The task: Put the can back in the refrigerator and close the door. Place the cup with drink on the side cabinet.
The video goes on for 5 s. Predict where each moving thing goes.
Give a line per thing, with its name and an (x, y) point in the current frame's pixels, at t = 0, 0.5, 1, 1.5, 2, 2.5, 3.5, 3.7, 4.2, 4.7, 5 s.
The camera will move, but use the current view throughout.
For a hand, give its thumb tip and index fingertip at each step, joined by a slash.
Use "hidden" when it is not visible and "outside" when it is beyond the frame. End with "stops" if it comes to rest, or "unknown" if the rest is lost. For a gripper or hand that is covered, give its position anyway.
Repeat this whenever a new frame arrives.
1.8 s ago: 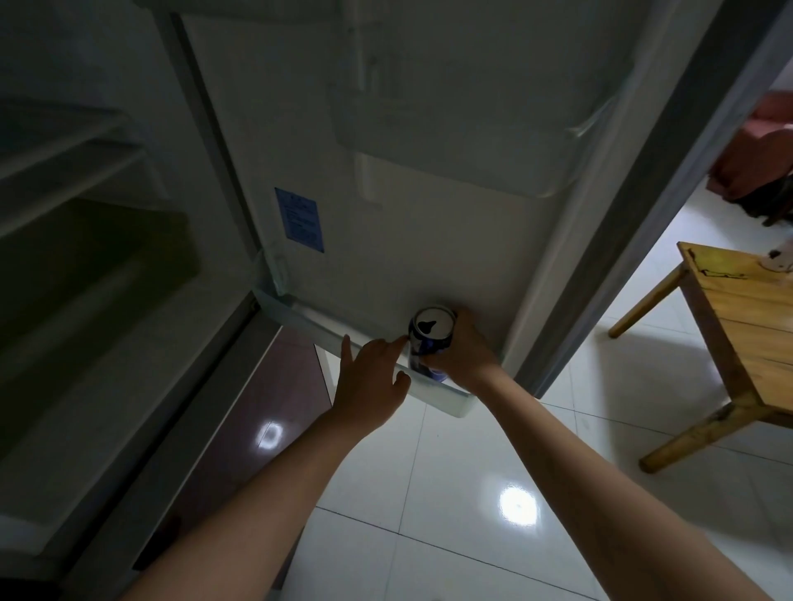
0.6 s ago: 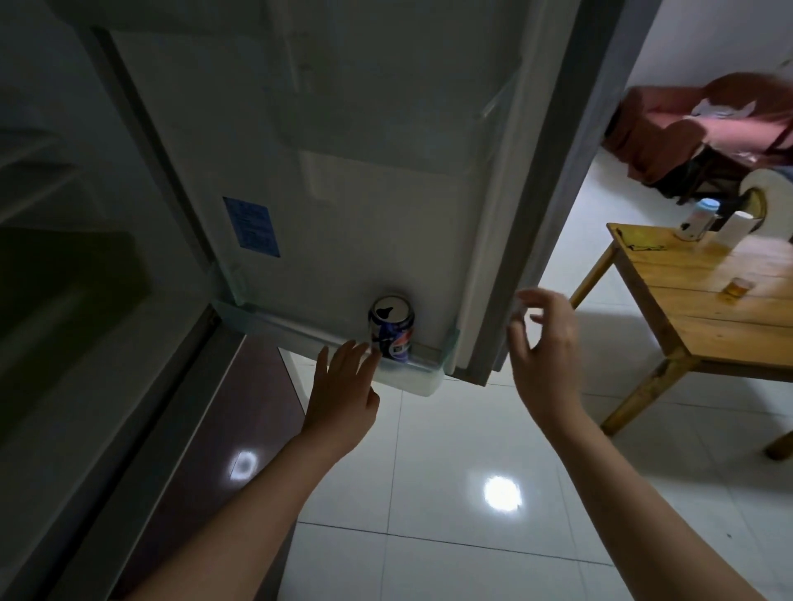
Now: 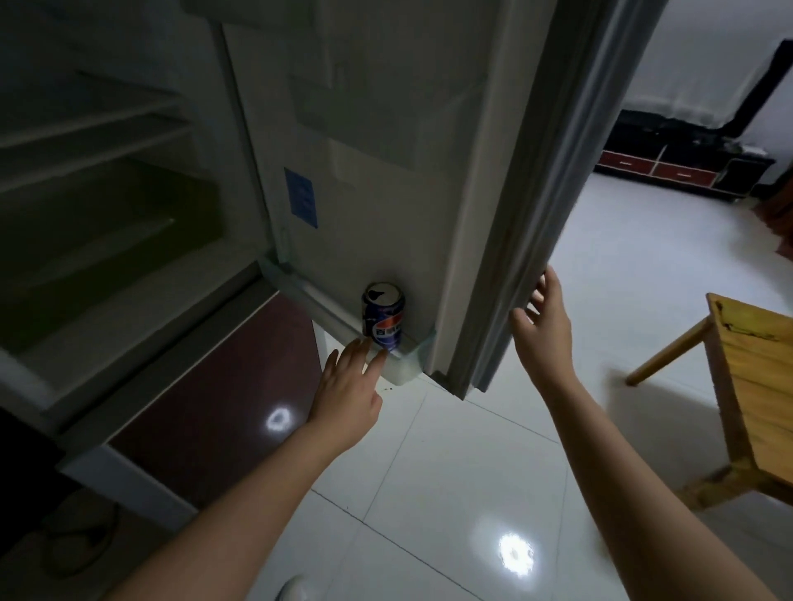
maroon upper refrigerator door: (396, 183) (387, 187) (338, 208) (218, 218) (94, 194) (55, 134) (60, 112) (63, 124) (103, 238) stops
left hand: (365, 402)/(379, 358) (325, 405)/(342, 350) (244, 449)/(241, 380) (135, 507)/(103, 419) (70, 485)/(9, 402) outside outside outside (22, 549)/(20, 458) outside/(351, 543) outside
right hand: (510, 303)/(536, 259) (497, 301)/(491, 282) (372, 337)/(384, 282) (140, 380)/(147, 279) outside outside outside outside (142, 500)/(148, 432) outside/(478, 598) outside

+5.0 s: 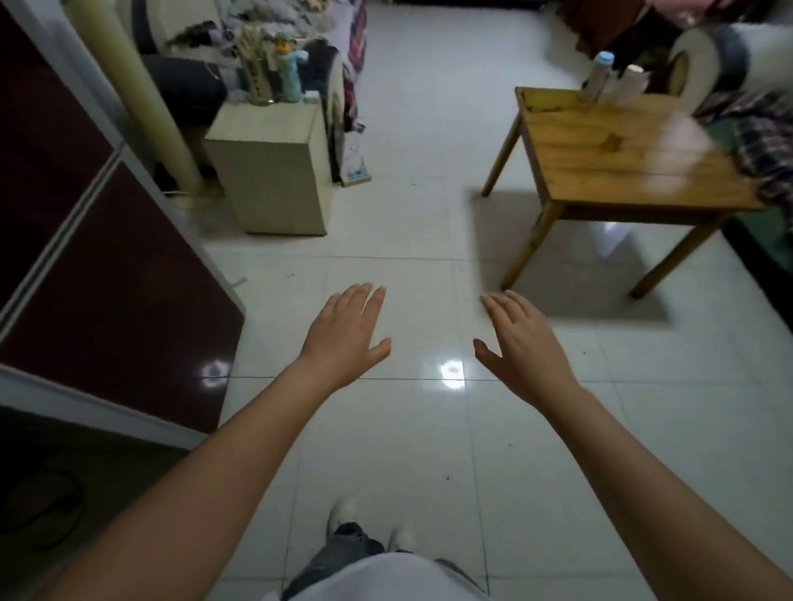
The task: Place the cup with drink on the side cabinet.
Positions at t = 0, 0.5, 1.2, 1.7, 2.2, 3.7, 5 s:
left hand: (392, 330)/(381, 278) (516, 357)/(518, 303) (681, 411)/(686, 356) (709, 333)/(716, 289) (734, 236)/(737, 203) (691, 101)/(672, 87) (606, 153)/(592, 141)
right hand: (477, 345)/(487, 302) (618, 419)/(651, 385) outside outside outside (752, 94)/(754, 79) (624, 140)/(621, 124)

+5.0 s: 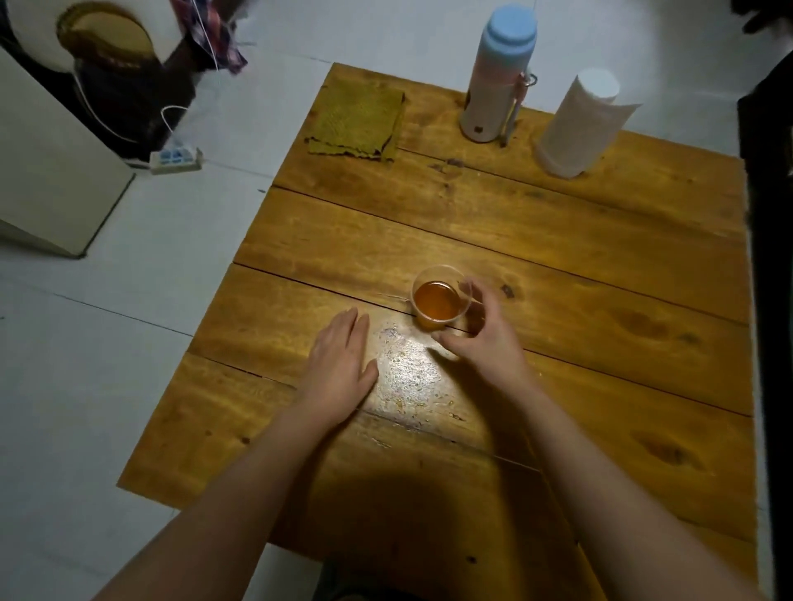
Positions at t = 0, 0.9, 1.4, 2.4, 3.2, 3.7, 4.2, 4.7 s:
clear plastic cup with amber drink: (439, 299) (464, 256) (490, 297) hidden hidden hidden hidden outside
left hand: (380, 352)/(365, 301) (393, 336)/(391, 289) (378, 456)/(391, 342) unknown
right hand: (431, 337)/(463, 272) (430, 297)/(484, 213) (416, 526)/(526, 147) unknown

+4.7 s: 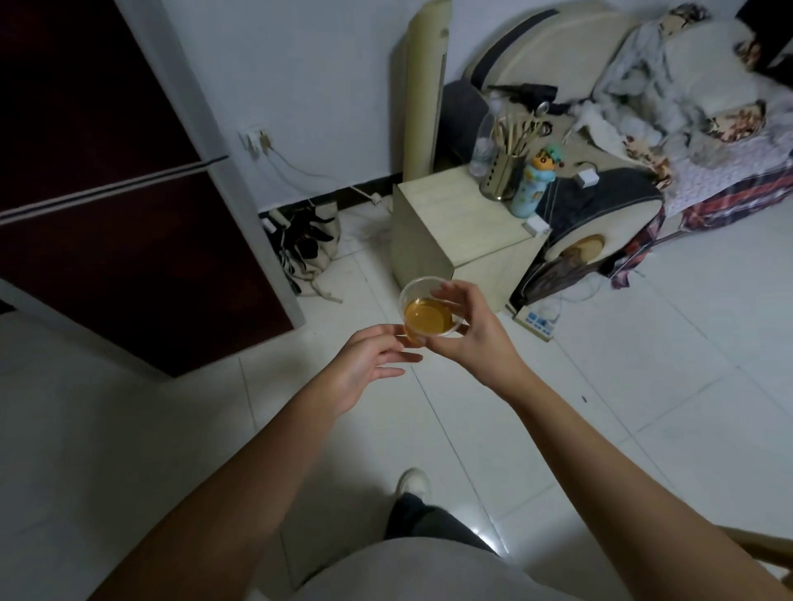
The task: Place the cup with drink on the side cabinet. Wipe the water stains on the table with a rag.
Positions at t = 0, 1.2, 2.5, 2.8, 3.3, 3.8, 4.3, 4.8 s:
clear plastic cup with amber drink: (429, 312) (479, 122) (477, 204) stops
left hand: (400, 344)/(416, 335) (459, 137)/(466, 136) (467, 203)/(477, 195) (466, 207)/(477, 201) (461, 204)/(464, 198) (474, 145)/(483, 133) (485, 129)/(498, 107) (521, 173)/(543, 156)
right hand: (411, 340)/(438, 283) (465, 118)/(490, 105) (469, 204)/(486, 196) (468, 208)/(485, 200) (476, 208)/(494, 198) (504, 157)/(520, 143) (520, 154)/(532, 132) (551, 215)/(576, 198)

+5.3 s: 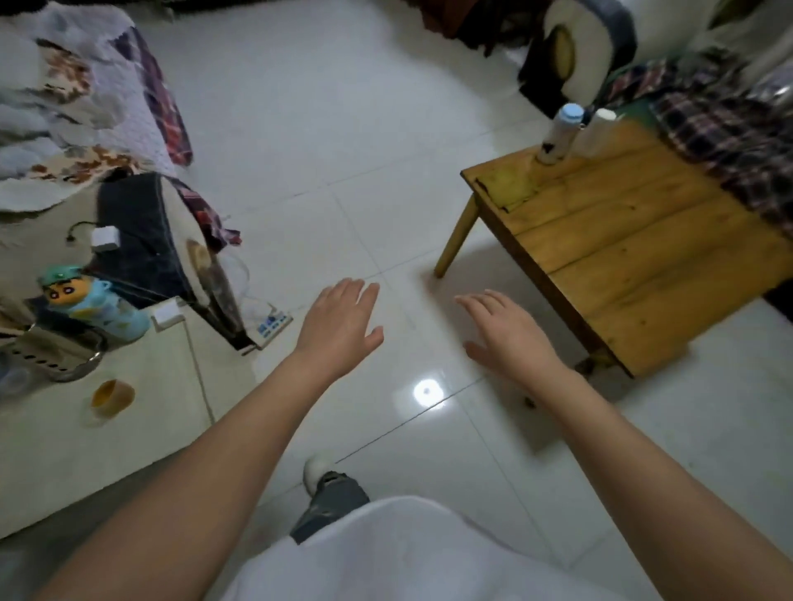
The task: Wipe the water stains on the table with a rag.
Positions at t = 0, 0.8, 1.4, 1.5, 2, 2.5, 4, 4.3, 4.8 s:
left hand: (383, 320)/(374, 278) (649, 438)/(683, 396) outside outside outside outside outside/(774, 186) (771, 200)/(739, 183) (705, 205)/(673, 195)
right hand: (459, 341)/(453, 290) (757, 594)/outside outside outside outside outside outside outside (743, 177)/(721, 162)

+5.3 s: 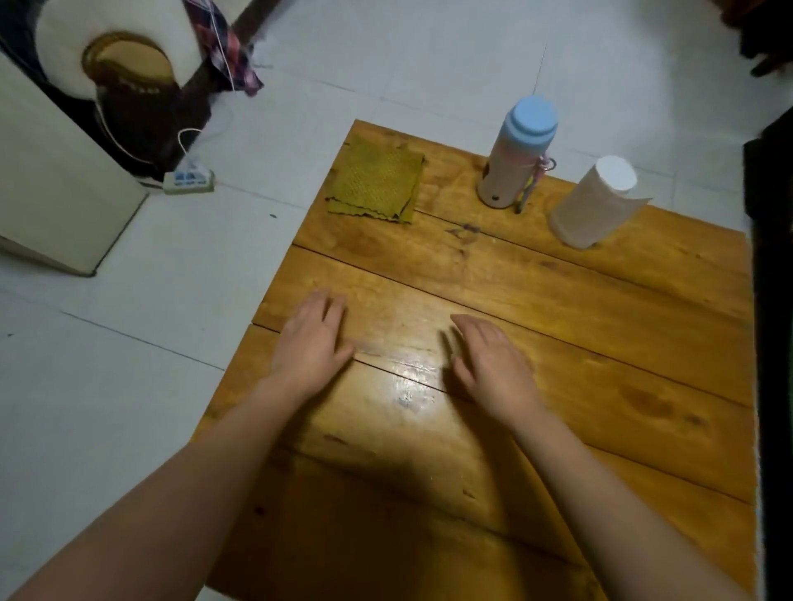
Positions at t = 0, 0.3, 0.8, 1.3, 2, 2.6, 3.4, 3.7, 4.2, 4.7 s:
yellow-green rag: (377, 181) (377, 181) (374, 178) (368, 172) (484, 256) (653, 450) (632, 458) (614, 460) (501, 459) (576, 480)
left hand: (356, 333)/(344, 286) (346, 277)/(331, 237) (337, 263)/(325, 233) (338, 265)/(328, 233) (395, 329)/(387, 294) (442, 439)/(430, 390) (442, 443)/(431, 393) (415, 435)/(414, 394) (381, 428)/(383, 390) (370, 427)/(375, 389)
right hand: (452, 351)/(453, 313) (416, 261)/(424, 230) (401, 192)/(420, 199) (389, 186)/(403, 185) (516, 252)/(524, 255) (682, 434)/(688, 436) (612, 435)/(633, 401) (585, 432)/(606, 399) (474, 440)/(492, 401) (541, 440)/(569, 410)

